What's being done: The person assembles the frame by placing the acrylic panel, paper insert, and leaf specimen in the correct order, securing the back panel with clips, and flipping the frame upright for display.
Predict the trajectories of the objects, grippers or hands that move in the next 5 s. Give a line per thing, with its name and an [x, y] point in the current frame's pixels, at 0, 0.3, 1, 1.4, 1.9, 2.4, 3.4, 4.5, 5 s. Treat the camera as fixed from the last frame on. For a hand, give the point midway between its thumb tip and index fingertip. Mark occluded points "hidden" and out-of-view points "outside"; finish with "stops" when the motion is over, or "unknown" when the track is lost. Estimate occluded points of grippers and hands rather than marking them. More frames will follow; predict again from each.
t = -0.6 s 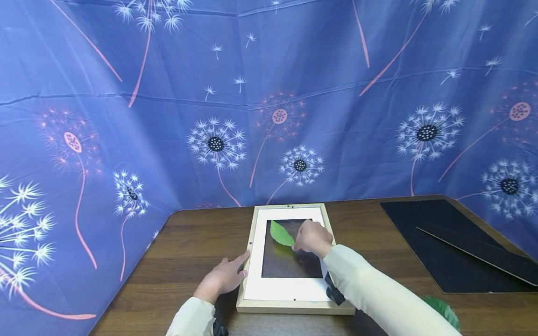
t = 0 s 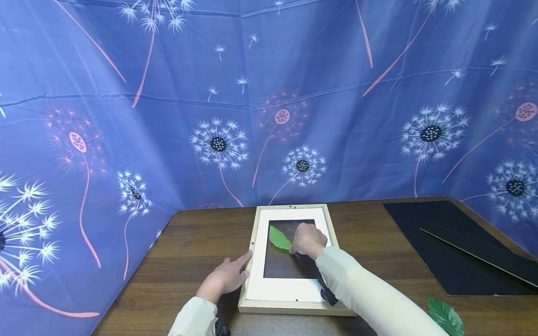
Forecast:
right hand: [300, 254] [298, 255] [298, 250] [301, 241] [312, 234] [326, 235] [366, 249] [416, 267] [435, 283]

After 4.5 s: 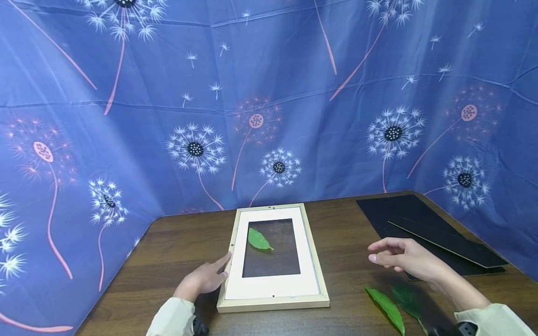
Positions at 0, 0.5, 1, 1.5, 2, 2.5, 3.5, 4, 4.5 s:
slender light green leaf: [387, 308] [387, 308] [387, 308] [387, 308] [387, 308] [381, 305] [379, 301] [377, 287] [375, 272]
right hand: [379, 255] [396, 268] [411, 289] [408, 313] [404, 319] [403, 324] [404, 331] unknown

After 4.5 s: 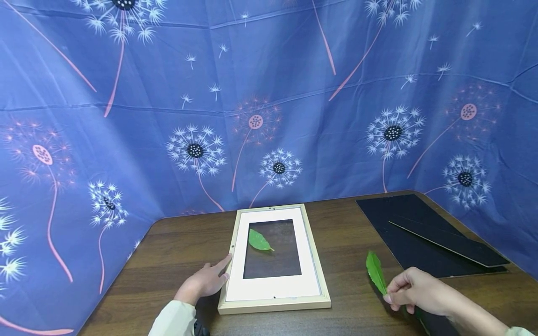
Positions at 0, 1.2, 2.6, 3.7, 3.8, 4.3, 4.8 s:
slender light green leaf: [376, 272] [337, 231] [291, 221] [274, 231] stops
right hand: [397, 305] [360, 258] [311, 239] [294, 243] [294, 243] [294, 245] [299, 235]

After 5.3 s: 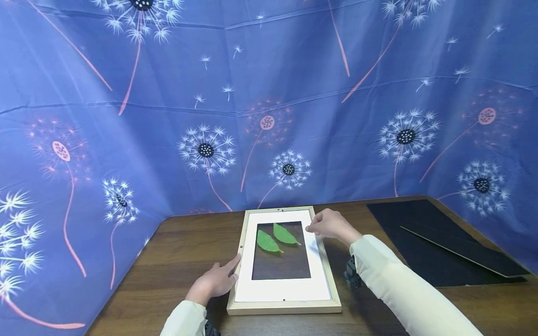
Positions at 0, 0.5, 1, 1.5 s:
right hand: [315, 233] [324, 232] [340, 236] [363, 243]

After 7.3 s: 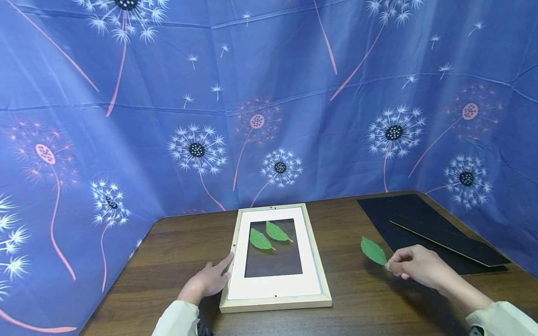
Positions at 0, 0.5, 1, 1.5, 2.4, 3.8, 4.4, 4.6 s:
dark green leaf: [373, 251] [349, 244] [321, 240] [297, 240] [269, 248] [276, 251] stops
wooden picture frame with white mat: [274, 252] [274, 252] [274, 252] [274, 252] [274, 252] [274, 252] [277, 252] [286, 252]
right hand: [393, 269] [372, 261] [349, 257] [329, 256] [309, 262] [315, 244] [322, 246] [329, 246]

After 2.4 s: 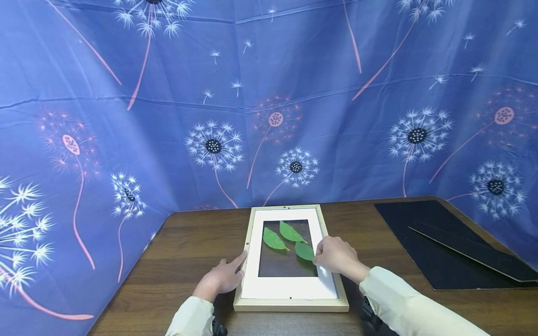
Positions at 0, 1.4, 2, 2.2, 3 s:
wooden picture frame with white mat: [288, 253] [288, 253] [292, 253] [301, 254] [312, 254]
left hand: [248, 265] [248, 265] [252, 266] [260, 266] [270, 266]
right hand: [326, 266] [332, 248] [339, 250] [346, 250] [357, 250]

